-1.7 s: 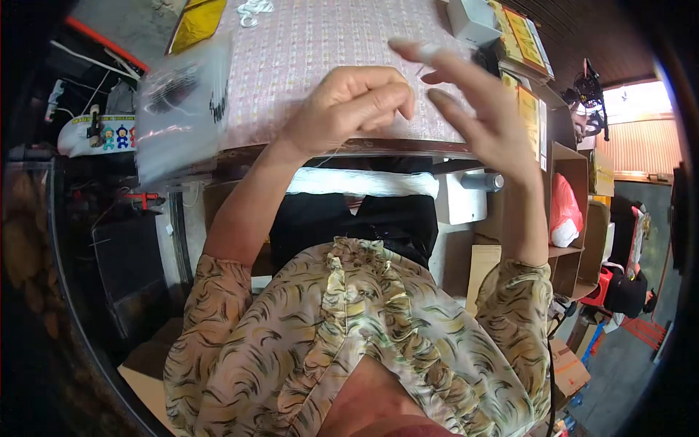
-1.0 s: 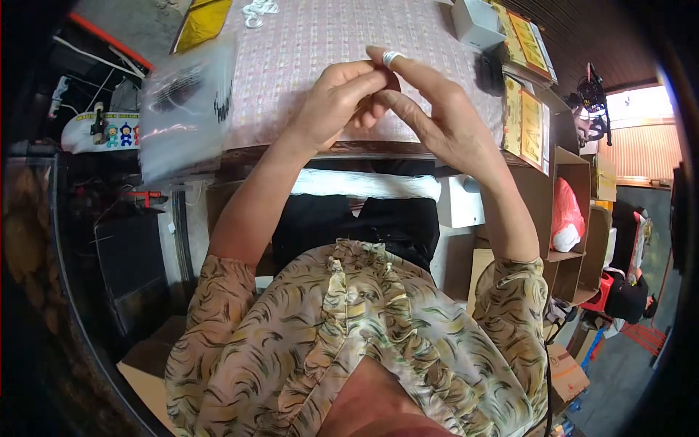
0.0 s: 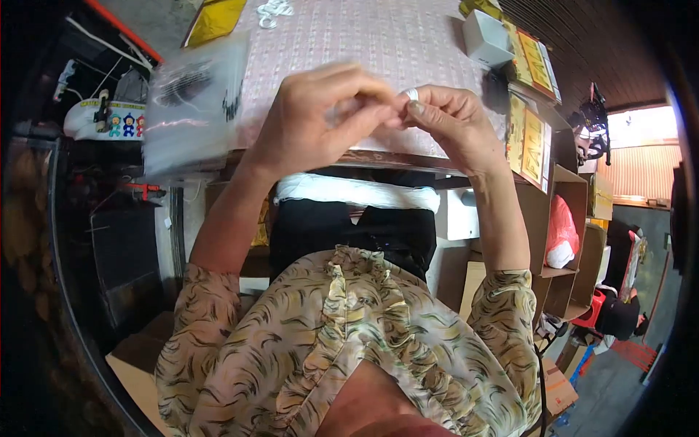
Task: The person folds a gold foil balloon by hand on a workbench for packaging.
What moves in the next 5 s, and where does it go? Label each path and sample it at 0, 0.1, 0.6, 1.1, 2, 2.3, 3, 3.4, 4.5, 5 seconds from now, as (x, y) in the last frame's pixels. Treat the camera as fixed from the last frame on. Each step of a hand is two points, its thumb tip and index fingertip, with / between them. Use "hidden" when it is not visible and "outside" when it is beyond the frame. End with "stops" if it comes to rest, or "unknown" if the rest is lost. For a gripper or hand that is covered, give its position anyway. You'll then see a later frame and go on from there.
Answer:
white string coil: (411, 96) (402, 110) (392, 137) (376, 111) (354, 117) (359, 89) (329, 56) (267, 12) hidden hidden
left hand: (394, 116)/(398, 112) (397, 113)/(405, 98) (389, 136)/(385, 122) (374, 128)/(363, 104) (348, 126)/(340, 109) (357, 99)/(355, 82) (310, 54)/(306, 46) (268, 12)/(264, 12) (306, 18)/outside (301, 189)/(305, 182)
right hand: (413, 110)/(393, 106) (404, 124)/(388, 124) (397, 153)/(382, 143) (384, 129)/(372, 128) (361, 125)/(350, 127) (367, 98)/(358, 101) (410, 38)/(399, 21) (400, 74)/(390, 67) (428, 153)/(418, 151) (434, 211)/(430, 189)

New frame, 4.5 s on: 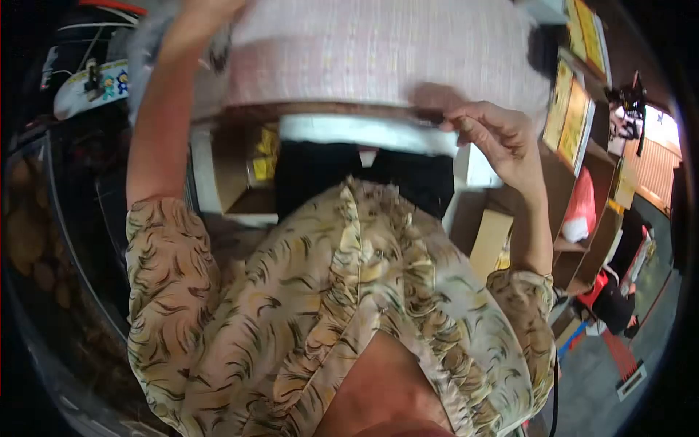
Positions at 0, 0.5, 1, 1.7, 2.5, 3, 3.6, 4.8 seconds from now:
white string coil: hidden hidden hidden (353, 156) (450, 115) (482, 97) (471, 125) (497, 121)
left hand: outside (309, 138)/(314, 130) (322, 140)/(324, 135) (326, 138)/(347, 123) (448, 111)/(439, 113) (463, 108)/(466, 109) (462, 123)/(455, 141) (488, 132)/(486, 155)
right hand: (462, 124)/(449, 117) (457, 165)/(455, 141) (454, 161)/(453, 140) (378, 155)/(378, 148) (459, 129)/(458, 94) (508, 110)/(482, 112) (482, 130)/(472, 116) (517, 167)/(507, 110)

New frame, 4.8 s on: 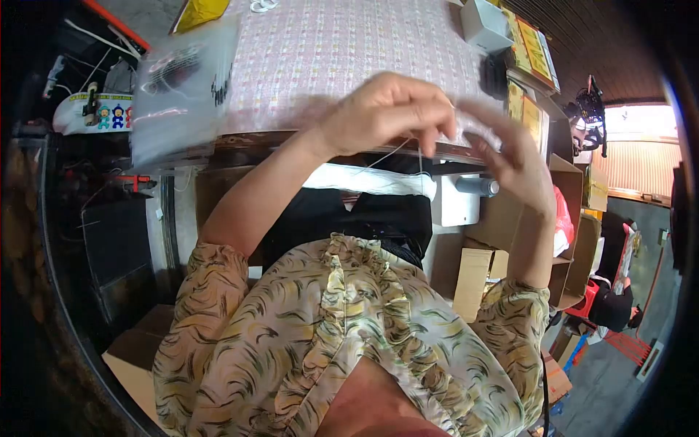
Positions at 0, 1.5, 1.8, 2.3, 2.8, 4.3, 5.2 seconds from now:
white string coil: (450, 111) (439, 86) (422, 84) (413, 86) (431, 61) (332, 4) outside
left hand: (443, 116)/(447, 140) (428, 71)/(435, 97) (409, 71)/(420, 92) (406, 73)/(394, 98) (406, 133)/(401, 143) outside/(307, 2) outside
right hand: (475, 149)/(457, 105) (467, 107)/(441, 65) (455, 111)/(429, 77) (420, 104)/(412, 93) (442, 72)/(416, 54) outside (253, 18)/outside

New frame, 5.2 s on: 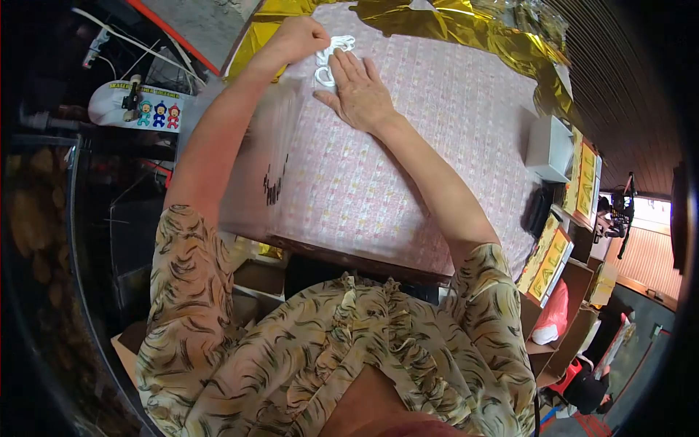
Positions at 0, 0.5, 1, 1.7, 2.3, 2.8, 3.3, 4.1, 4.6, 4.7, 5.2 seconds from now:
gold foil letter A balloon: (426, 19) (426, 19) (429, 22) (428, 22) (493, 9) (492, 60) (480, 139) (407, 181) (412, 168) (415, 167) (405, 165)
left hand: (325, 45)/(323, 42) (360, 17)/(361, 14) (391, 25)/(390, 17) outside (461, 39)/outside (461, 37)/(455, 2) (389, 46)/(401, 80) (364, 86)/(360, 78) (348, 51)/(329, 29) (352, 57)/(329, 33) (341, 46)/(324, 37)
right hand: (318, 93)/(335, 53) (324, 91)/(338, 50) (450, 65)/(453, 50) (429, 3)/(433, 4) outside unknown

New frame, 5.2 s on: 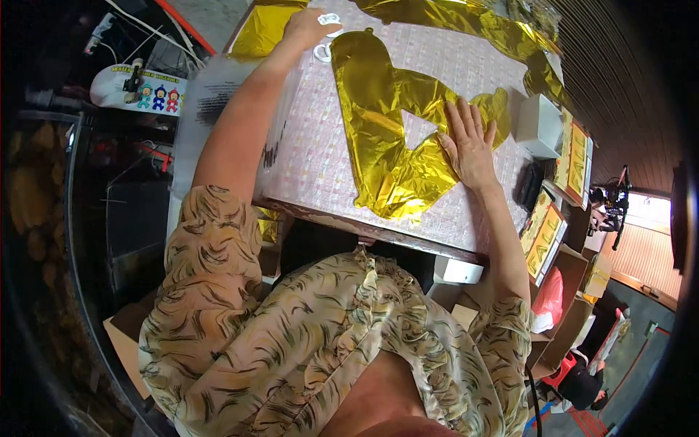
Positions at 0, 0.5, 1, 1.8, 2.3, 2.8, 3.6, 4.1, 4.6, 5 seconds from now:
gold foil letter balloon: (263, 28) (263, 28) (279, 25) (292, 31) (292, 27) (293, 27) outside (350, 0) (404, 42) (447, 86)
left hand: (338, 28)/(323, 21) (329, 44)/(310, 41) (262, 19)/(262, 15) (255, 31)/(253, 30) (239, 37)/(239, 35) (256, 37)/(256, 35) outside unknown
right hand: (442, 136)/(453, 104) (449, 133)/(460, 103) (412, 145)/(421, 108) (301, 21)/outside (276, 10)/(285, 14) (281, 4)/(280, 12) outside unknown

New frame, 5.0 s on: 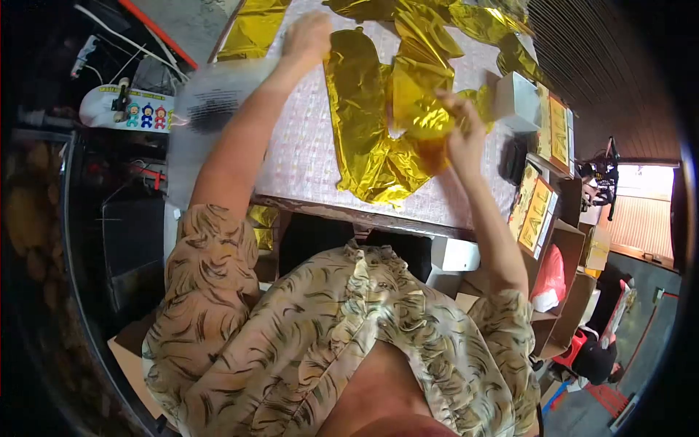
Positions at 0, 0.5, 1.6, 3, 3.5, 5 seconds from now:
gold foil letter balloon: (424, 76) (424, 84) (441, 92) (422, 113) (419, 123) (419, 122)
left hand: (338, 29)/(329, 17) (332, 35)/(319, 29) (376, 147)/(373, 106) (371, 46)/(362, 34) (375, 111)/(357, 117) (383, 101)/(356, 84)
right hand: (451, 125)/(444, 102) (432, 153)/(428, 131) (454, 119)/(453, 105) (438, 170)/(436, 160) (432, 182)/(430, 168) (429, 171)/(430, 163)

